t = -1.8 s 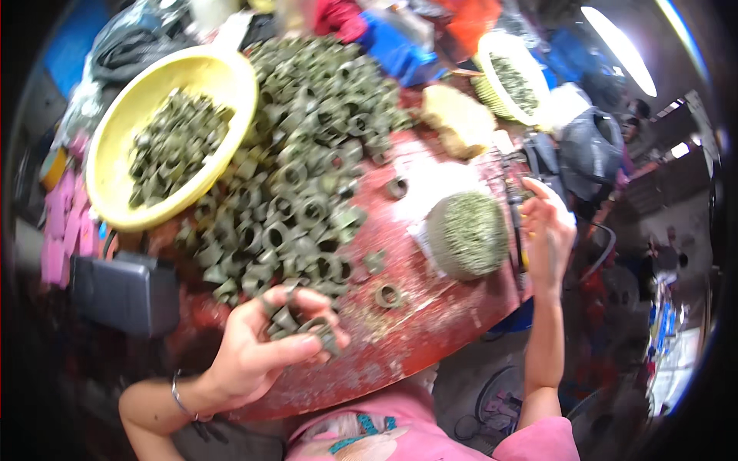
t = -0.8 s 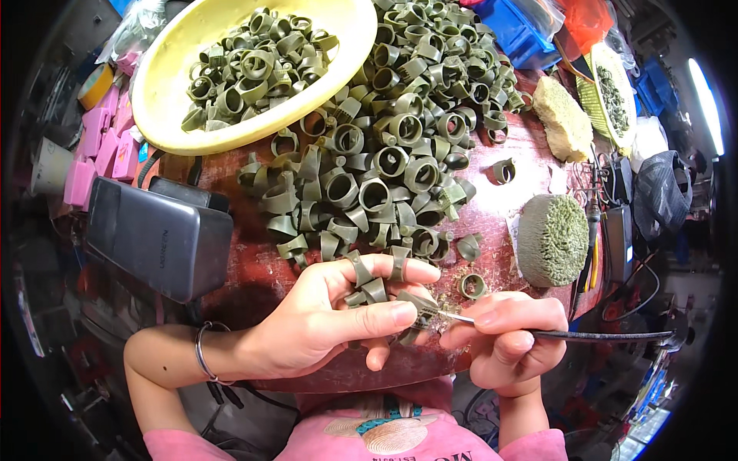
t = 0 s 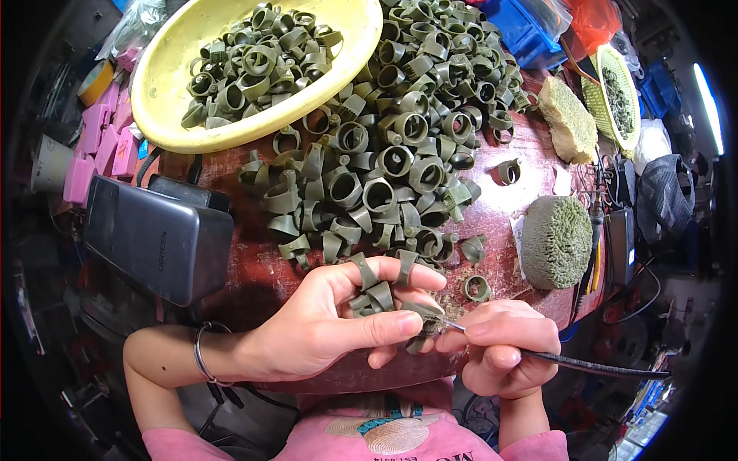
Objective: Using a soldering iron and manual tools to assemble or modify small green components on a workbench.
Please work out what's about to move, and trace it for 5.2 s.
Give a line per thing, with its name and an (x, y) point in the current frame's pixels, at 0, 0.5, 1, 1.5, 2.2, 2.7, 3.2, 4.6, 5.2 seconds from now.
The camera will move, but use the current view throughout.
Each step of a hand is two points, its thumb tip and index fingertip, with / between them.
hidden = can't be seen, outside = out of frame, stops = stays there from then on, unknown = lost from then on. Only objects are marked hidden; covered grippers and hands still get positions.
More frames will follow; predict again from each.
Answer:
flat metal scraping tool: (556, 358) (558, 360) (558, 358) (556, 358) (556, 360) (556, 361) (555, 362) (466, 318) (510, 323)
bunch of green wax rings: (376, 293) (379, 298) (379, 299) (379, 301) (382, 303) (381, 304) (382, 306) (365, 273) (363, 281)
green wax ring: (423, 324) (424, 331) (425, 334) (425, 336) (428, 339) (427, 339) (428, 341) hidden hidden
left hand: (420, 320)/(433, 281) (417, 332)/(432, 287) (421, 335)/(433, 289) (420, 337)/(433, 291) (424, 340)/(435, 292) (424, 341)/(437, 294) (426, 343)/(437, 295) (381, 302)/(405, 266) (409, 333)/(423, 277)
right hand: (475, 353)/(460, 335) (484, 375)/(472, 334) (465, 361)/(455, 342) (464, 360)/(454, 343) (459, 373)/(452, 346) (460, 373)/(452, 345) (460, 366)/(455, 344) (443, 284)/(452, 262) (467, 310)/(485, 258)

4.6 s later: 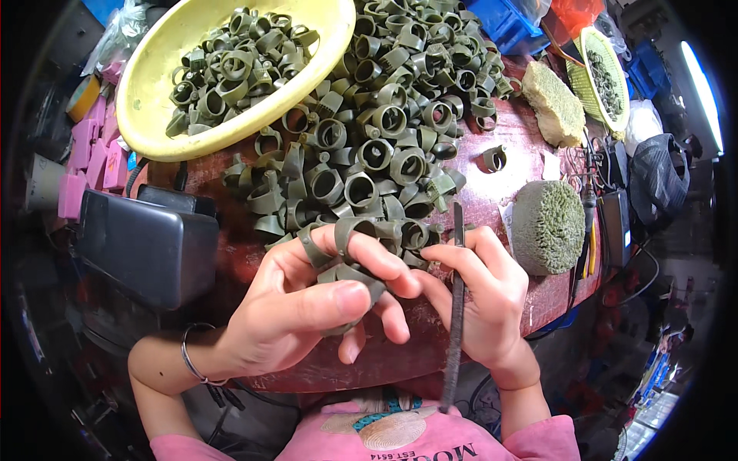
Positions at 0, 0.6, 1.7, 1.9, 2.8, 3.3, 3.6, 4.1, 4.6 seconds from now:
flat metal scraping tool: (457, 309) (497, 312) (462, 343) (468, 345) (479, 326) (487, 324) (526, 356) (524, 362) (536, 344)
bunch of green wax rings: (344, 267) (346, 276) (337, 285) (341, 290) (334, 295) (341, 291) (333, 320) (331, 301) (340, 303)
green wax ring: hidden (405, 290) (405, 300) (407, 303) (409, 303) (410, 312) (404, 338) (403, 327) (409, 339)
left hand: (359, 295)/(385, 259) (395, 326)/(408, 269) (396, 333)/(407, 274) (405, 337)/(410, 269) (392, 322)/(392, 277) (393, 325)/(399, 274) (396, 358)/(398, 304) (393, 338)/(395, 292) (387, 338)/(395, 314)
right hand: (432, 275)/(438, 253) (452, 300)/(465, 246) (409, 325)/(411, 300) (410, 329)/(417, 304) (422, 326)/(431, 290) (430, 316)/(434, 296) (498, 351)/(487, 290) (484, 370)/(482, 326) (505, 385)/(479, 327)

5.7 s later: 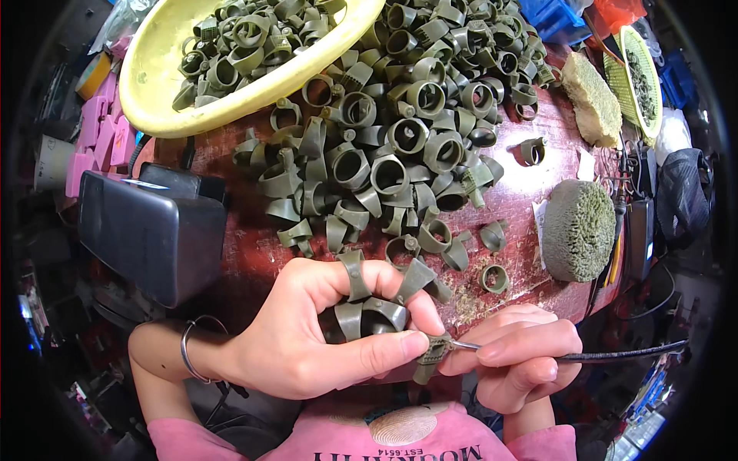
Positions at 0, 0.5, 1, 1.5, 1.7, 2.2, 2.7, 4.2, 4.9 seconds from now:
flat metal scraping tool: (571, 357) (571, 356) (574, 357) (574, 355) (572, 356) (570, 354) (570, 352) (576, 377) (458, 296)
green wax ring: (430, 355) (432, 358) (436, 364) (435, 363) (435, 365) (431, 365) (433, 365) (433, 348) (425, 323)
left hand: (419, 343)/(429, 325) (421, 345)/(431, 328) (425, 351)/(438, 335) (423, 350)/(435, 335) (423, 350)/(437, 336) (420, 349)/(434, 334) (424, 348)/(439, 334) (428, 365)/(444, 325) (422, 363)/(437, 307)
right hand: (519, 379)/(469, 350) (519, 380)/(466, 352) (517, 374)/(466, 359) (508, 367)/(463, 359) (509, 368)/(461, 359) (524, 364)/(461, 359) (541, 368)/(470, 355) (571, 388)/(527, 352) (451, 259)/(459, 236)

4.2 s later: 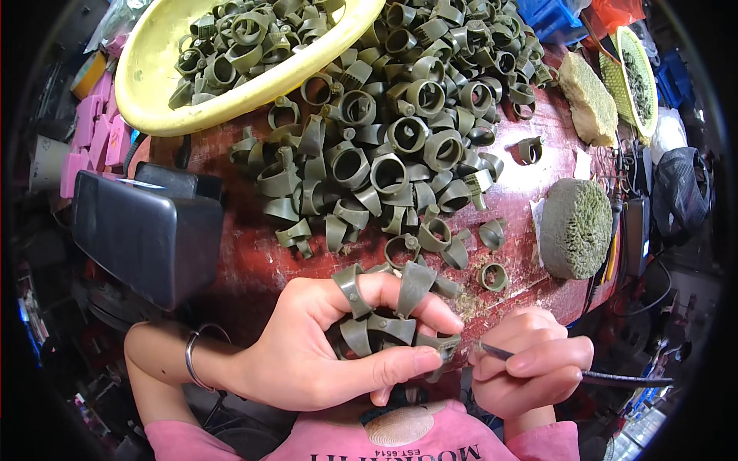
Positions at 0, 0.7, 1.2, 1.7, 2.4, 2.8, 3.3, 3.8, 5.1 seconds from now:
flat metal scraping tool: (577, 375) (459, 298) (488, 331) (476, 327) (558, 369) (565, 373) (563, 383) (552, 385) (509, 367)
bunch of green wax rings: (376, 317) (375, 305) (345, 279) (335, 245) (355, 292) (361, 307) (359, 300) (351, 294) (364, 298)
green wax ring: (437, 349) (428, 325) hidden hidden hidden hidden hidden hidden hidden
green wax ring: hidden hidden (441, 263) (437, 269) (433, 303) (438, 320) (426, 311) (415, 301) (427, 310)
left hand: (433, 366)/(447, 327) (426, 364)/(440, 308) (401, 298)/(395, 289) (395, 254)/(408, 241) (421, 331)/(429, 271) (423, 352)/(427, 282) (420, 337)/(433, 289) (407, 328)/(420, 279) (422, 349)/(418, 276)
right hand: (572, 386)/(529, 351) (452, 261)/(460, 238) (447, 288)/(467, 274) (448, 293)/(461, 282) (527, 346)/(544, 296) (498, 350)/(501, 328) (492, 342)/(496, 316) (480, 368)/(477, 333) (451, 329)/(468, 304)

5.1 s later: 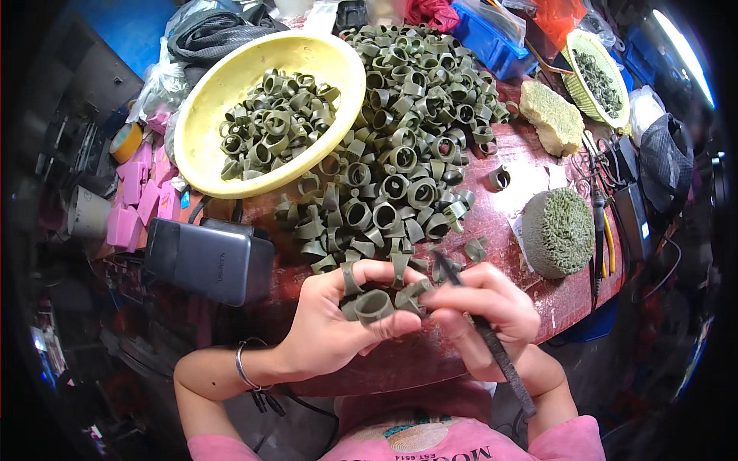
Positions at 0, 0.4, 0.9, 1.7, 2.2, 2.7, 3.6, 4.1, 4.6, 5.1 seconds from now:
flat metal scraping tool: (488, 334) (512, 340) (503, 384) (517, 314) (519, 330) (473, 318) (514, 322) (470, 317) (435, 317) (412, 261)
bunch of green wax rings: (370, 295) (370, 297) (372, 297) (374, 298) (372, 292) (371, 301) (365, 356) (370, 282) (355, 284) (351, 270)
green wax ring: (415, 297) (418, 301) (423, 302) (422, 304) (421, 294) (419, 305) (428, 349) (406, 293) hidden hidden
left hand: (416, 328)/(409, 279) (407, 319)/(414, 284) (409, 316)/(422, 286) (419, 321)/(425, 288) (416, 312)/(418, 269) (414, 326)/(417, 281) (384, 399)/(420, 325) (380, 307)/(408, 265) (359, 284)/(373, 268) (378, 273)/(384, 272)
right hand: (436, 311)/(438, 283) (445, 339)/(437, 306) (462, 338)/(458, 306) (497, 312)/(458, 291) (460, 308)/(452, 278) (433, 314)/(435, 277) (489, 308)/(474, 288) (441, 278)/(452, 260) (426, 288)/(424, 267) (419, 310)/(416, 274)

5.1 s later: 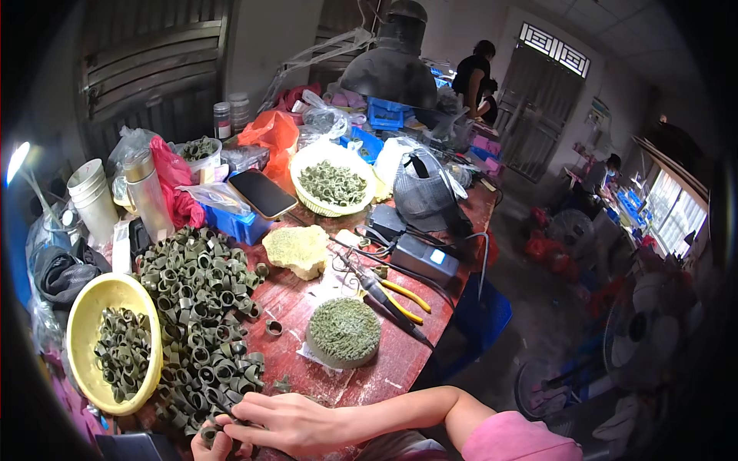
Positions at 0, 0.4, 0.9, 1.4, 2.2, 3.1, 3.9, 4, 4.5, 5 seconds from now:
flat metal scraping tool: (231, 415) (276, 448) (285, 431) (275, 426) (284, 422) (293, 418) (276, 429) (275, 430) (279, 426) (279, 412)
bunch of green wax rings: (213, 434) (224, 436) (212, 437) (209, 440) (219, 443) (218, 448) (227, 450) (227, 449) (222, 448) (214, 439)
green wax ring: hidden hidden (238, 428) (235, 430) (245, 434) (244, 439) (253, 443) (251, 441) (248, 441) (242, 433)
left hand: (228, 430)/(235, 428) (246, 444)/(243, 429) (240, 446)/(234, 419) (231, 445)/(235, 421) (239, 442)/(248, 423) (260, 454)/(237, 422) (266, 455)/(242, 424) (266, 454)/(243, 425) (254, 455)/(244, 426) (229, 439)/(243, 422)
right hand: (262, 440)/(235, 421) (258, 427)/(222, 405) (276, 441)/(254, 413) (261, 445)/(263, 431) (271, 435)/(259, 424) (287, 437)/(280, 423) (278, 451)/(246, 433) (276, 447)/(247, 429) (279, 443)/(250, 426) (278, 428)/(257, 408)

